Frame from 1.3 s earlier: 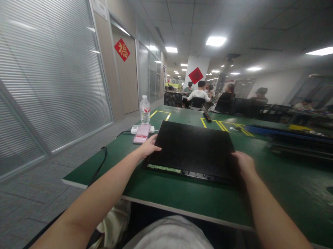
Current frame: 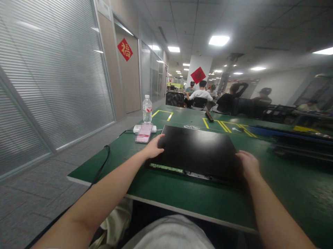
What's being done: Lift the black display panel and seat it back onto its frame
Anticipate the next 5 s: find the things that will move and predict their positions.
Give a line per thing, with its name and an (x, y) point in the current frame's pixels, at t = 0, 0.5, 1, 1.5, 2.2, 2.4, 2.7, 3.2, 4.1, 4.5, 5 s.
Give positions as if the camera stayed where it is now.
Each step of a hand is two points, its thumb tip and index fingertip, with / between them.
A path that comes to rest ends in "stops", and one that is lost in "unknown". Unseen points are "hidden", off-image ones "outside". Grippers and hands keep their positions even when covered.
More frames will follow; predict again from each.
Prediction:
left hand: (163, 151)/(165, 135) (164, 151)/(166, 136) (164, 152)/(166, 139) (170, 161)/(174, 148) (172, 167)/(178, 157) (173, 167)/(179, 158) (173, 167)/(178, 161) stops
right hand: (236, 154)/(238, 152) (237, 154)/(239, 152) (236, 155)/(238, 155) (236, 155)/(238, 155) (235, 155)/(236, 155) (235, 155)/(236, 155) (235, 155)/(235, 155) (234, 156)/(234, 155) (232, 156)/(231, 157) stops

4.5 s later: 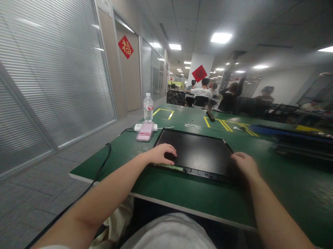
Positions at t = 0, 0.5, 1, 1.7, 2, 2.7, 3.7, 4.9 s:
left hand: (173, 165)/(177, 158) (173, 165)/(177, 158) (168, 150)/(171, 148) (155, 145)/(162, 139) (156, 145)/(162, 137) (161, 142)/(162, 135) (165, 143)/(166, 135) (165, 141)/(165, 133)

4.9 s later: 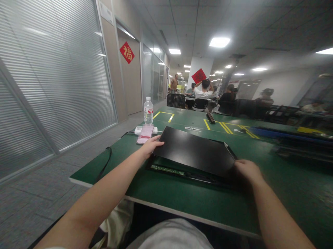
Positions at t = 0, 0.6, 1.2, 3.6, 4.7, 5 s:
black display panel: (195, 149) (193, 150) (194, 146) (262, 157) hidden hidden
right hand: (234, 164)/(234, 164) (234, 163)/(232, 164) (235, 159)/(237, 157) (277, 166)/(292, 167) unknown

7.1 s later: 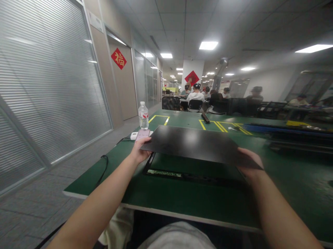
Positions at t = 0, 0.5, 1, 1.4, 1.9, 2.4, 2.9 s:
black display panel: (194, 143) (185, 145) (189, 149) (187, 150) (186, 147) (188, 150) (189, 149)
left hand: (152, 140)/(154, 136) (153, 141)/(157, 134) (157, 148)/(162, 139) (156, 146)/(160, 138) (157, 144)/(158, 137) (160, 148)/(162, 141) (160, 148)/(161, 139)
right hand: (236, 151)/(237, 148) (231, 155)/(228, 152) (234, 156)/(233, 153) stops

